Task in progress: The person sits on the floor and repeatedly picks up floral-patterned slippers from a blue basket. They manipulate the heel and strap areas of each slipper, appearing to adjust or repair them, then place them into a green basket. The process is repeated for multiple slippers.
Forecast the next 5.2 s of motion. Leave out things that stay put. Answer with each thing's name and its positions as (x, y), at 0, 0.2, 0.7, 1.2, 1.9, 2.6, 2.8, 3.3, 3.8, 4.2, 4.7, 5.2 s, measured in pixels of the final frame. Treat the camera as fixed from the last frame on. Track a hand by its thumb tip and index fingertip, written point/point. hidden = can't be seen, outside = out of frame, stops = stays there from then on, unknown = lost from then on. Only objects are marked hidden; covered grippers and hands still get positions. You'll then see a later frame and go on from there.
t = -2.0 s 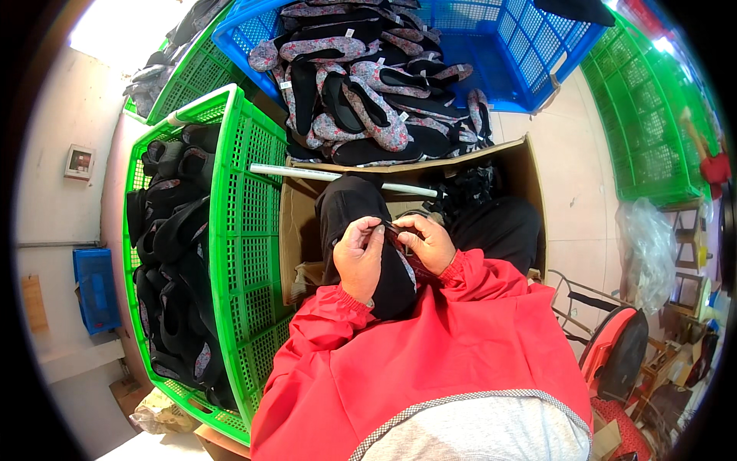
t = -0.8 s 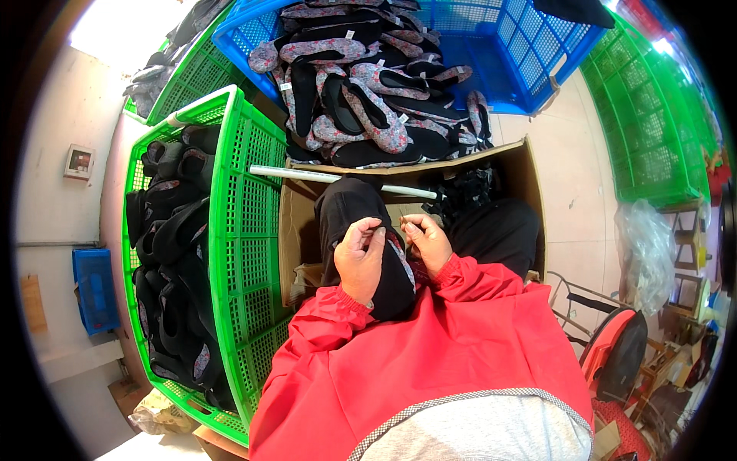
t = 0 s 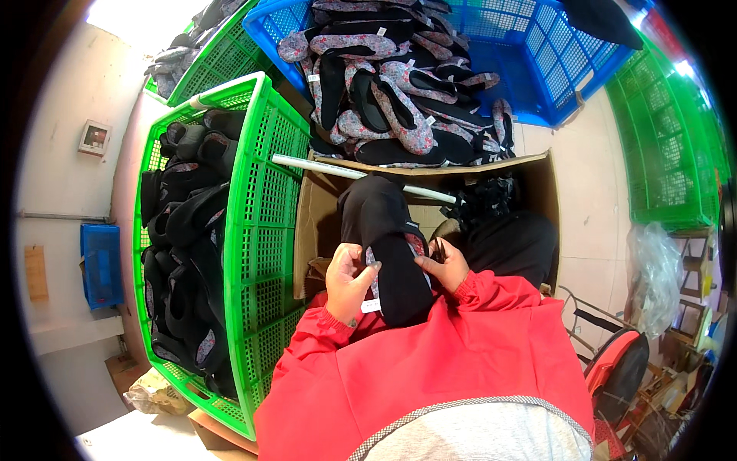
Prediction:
black slipper with floral lining: (398, 272) (401, 276) (402, 271) (402, 274) (402, 277) (401, 270) (399, 264) (403, 258) (361, 211) (370, 214) (369, 221) (406, 234)
small scissors: (439, 249) (439, 257) (435, 240) (411, 224) (413, 218) (431, 233) (436, 239) (439, 246) (460, 240) (454, 241) (445, 241) (443, 243)
left hand: (376, 263)/(364, 258) (373, 277)/(362, 278) (372, 251)/(385, 223) (389, 229)/(390, 221) (390, 225)/(389, 220) (385, 237)/(385, 224) (359, 249)/(359, 238) (383, 266)/(388, 258) (345, 208)/(353, 215) (353, 211)/(359, 222) (364, 231)/(355, 232) (417, 240)/(423, 231)
right hand: (416, 259)/(428, 258) (421, 268)/(434, 269) (416, 247)/(426, 220) (407, 230)/(405, 227) (404, 222)/(407, 216) (416, 245)/(424, 224) (416, 249)/(429, 245) (418, 253)/(422, 249) (453, 243)/(442, 229) (440, 246)/(433, 228) (423, 251)/(423, 228) (421, 251)/(421, 229)

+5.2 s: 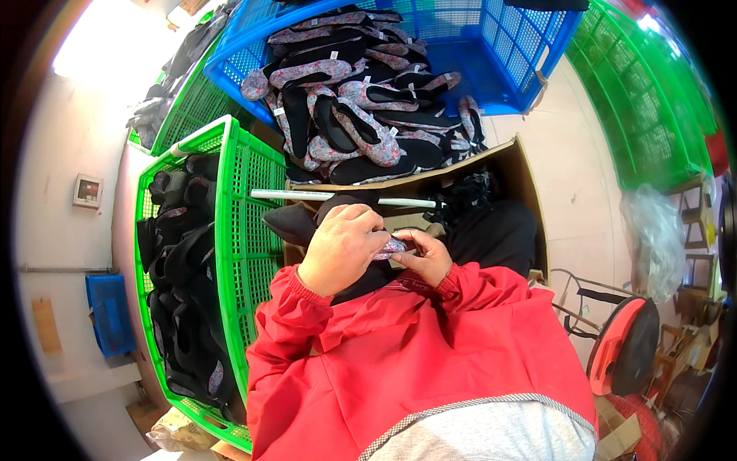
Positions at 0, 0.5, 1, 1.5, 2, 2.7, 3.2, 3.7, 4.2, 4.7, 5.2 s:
black slipper with floral lining: (374, 244) (378, 246) (379, 247) (381, 248) (381, 248) (385, 249) (387, 244) (374, 205) (377, 205) (431, 203) (411, 225)
small scissors: (416, 247) (417, 243) (406, 229) (396, 230) (395, 231) (408, 253) (413, 248) (411, 247) (412, 246) hidden hidden
left hand: (381, 248)/(385, 238) (380, 229)/(376, 227) (376, 221)/(371, 219) (379, 221)/(374, 220) (380, 221)/(374, 218) (387, 208)/(383, 206) (400, 187)/(404, 182) (345, 227)/(347, 215) (371, 235)/(370, 224) (424, 219)/(422, 203) (402, 231)/(406, 223)
right hand: (395, 258)/(392, 237) (403, 249)/(397, 235) (405, 235)/(402, 218) (394, 243)/(392, 229) (393, 241)/(390, 231) (389, 266)/(388, 238) (395, 253)/(392, 239) (420, 227)/(410, 233) (424, 226)/(412, 228) (471, 221)/(472, 187) (440, 244)/(441, 224)

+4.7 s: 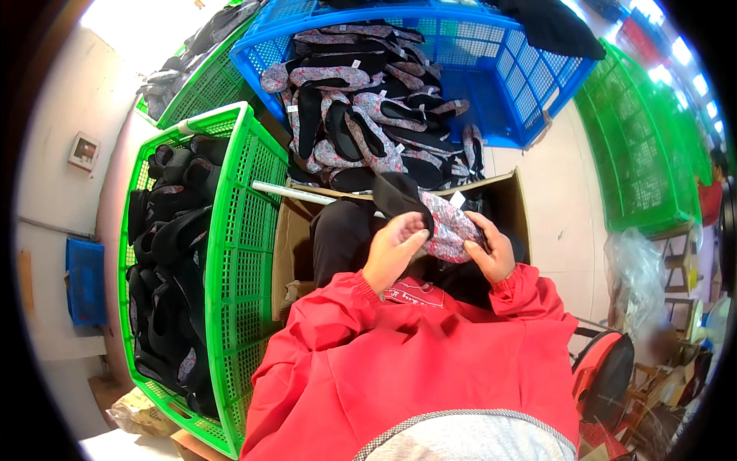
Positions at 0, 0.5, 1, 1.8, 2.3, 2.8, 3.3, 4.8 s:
black slipper with floral lining: (432, 220) (414, 238) (373, 250) (361, 247) (357, 251) (357, 253) (347, 244) (347, 246)
small scissors: hidden hidden hidden (361, 224) (361, 221) (362, 220) (363, 228) (376, 241)
left hand: (423, 234)/(423, 219) (401, 243)/(405, 236) (339, 254)/(343, 257) (337, 253)/(331, 253) (332, 262)/(331, 264) (352, 277)/(337, 271) (326, 268)/(316, 258) (333, 247)/(326, 230)
right hand: (468, 242)/(472, 211) (436, 259)/(439, 241) (367, 282)/(366, 263) (347, 235)/(352, 231) (346, 234)/(348, 233) (346, 233)/(351, 232) (348, 232)/(353, 232) (376, 254)/(365, 233)

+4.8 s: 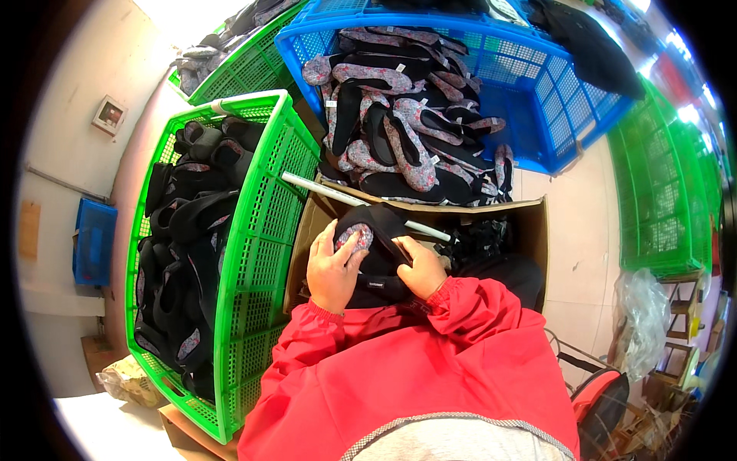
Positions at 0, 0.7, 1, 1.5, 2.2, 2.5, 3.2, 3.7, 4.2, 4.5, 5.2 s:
black slipper with floral lining: (371, 251) (367, 232) (368, 237) (379, 261) (389, 277) (385, 268) (212, 274) (187, 236) hidden hidden hidden
small scissors: (403, 252) (385, 249) (387, 256) (428, 277) (415, 288) (423, 279) (447, 264) (424, 287) (433, 295) (426, 299) (427, 296)
left hand: (360, 253)/(355, 235) (350, 204)/(347, 196) (346, 219)/(345, 214) (325, 234)/(318, 208) (334, 246)/(329, 231) (305, 259)/(305, 251) (198, 358)/(188, 357) (193, 368)/(194, 371) (194, 363)/(190, 365) (194, 360)/(189, 361) (195, 356)/(191, 357)
right hand: (401, 265)/(393, 243) (388, 261)/(385, 241) (391, 269)/(387, 252) (416, 290)/(408, 279) (425, 288)/(411, 274) (419, 284)/(411, 270) (445, 249)/(438, 238) (424, 269)/(419, 260) (422, 299)/(416, 288) stops

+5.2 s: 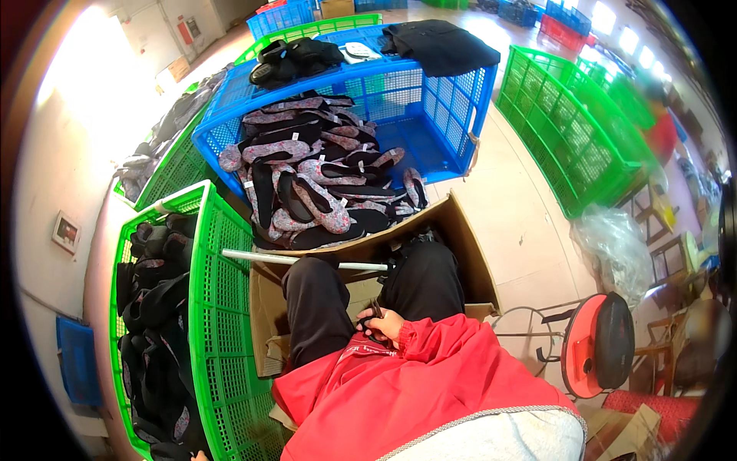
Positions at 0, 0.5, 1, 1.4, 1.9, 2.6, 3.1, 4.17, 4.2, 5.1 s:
small scissors: (373, 316) (374, 317) (374, 314) (376, 313) (378, 311) (379, 308) (378, 308) (374, 343) (374, 340) (506, 198)
left hand: (196, 443)/(193, 446) (193, 433)/(189, 437) (193, 427)/(187, 431) (192, 421)/(186, 425) (191, 417)/(185, 422) (192, 433)/(185, 437) (189, 442)/(186, 450) (192, 431)/(180, 428) (191, 432)/(180, 429) (238, 265)/(239, 252)
right hand: (367, 323)/(359, 316) (367, 323)/(359, 316) (369, 321)/(361, 314) (370, 319)/(363, 314) (371, 317)/(364, 313) (372, 316)/(365, 312) (376, 315)/(370, 310) (368, 351)/(355, 349) (368, 349)/(355, 347) (495, 201)/(489, 195)

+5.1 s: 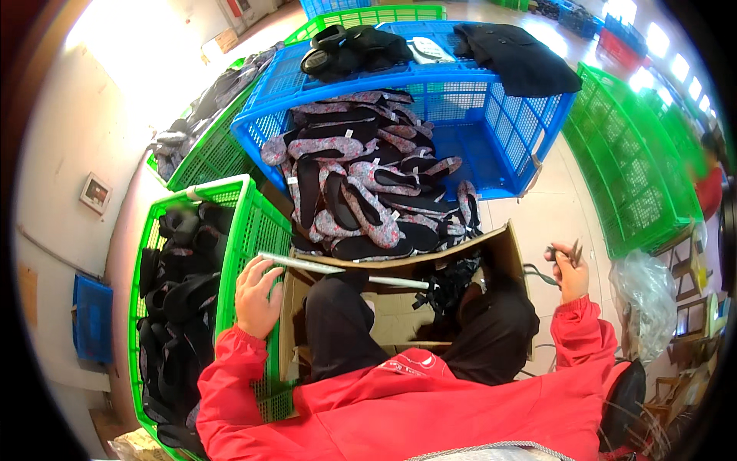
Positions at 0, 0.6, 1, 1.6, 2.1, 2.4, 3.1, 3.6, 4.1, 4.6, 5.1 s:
small scissors: (569, 254) (542, 266) (526, 257) stops
floral slipper with black sole: hidden hidden hidden hidden hidden hidden (356, 127) (375, 196) (379, 198) (370, 202) (385, 183)
left hand: (276, 286)/(278, 273) (320, 170)/(322, 151) (325, 124)/(322, 107) (315, 114)/(324, 94) (311, 116)/(322, 95) (312, 116)/(320, 98) (330, 135)/(337, 125) (349, 199)/(361, 183) (352, 202)/(365, 184) (346, 210)/(356, 192) (374, 156)/(367, 146)
right hand: (558, 255)/(553, 246) (529, 269)/(535, 259) (518, 262)/(525, 248) (515, 255)/(519, 250) stops

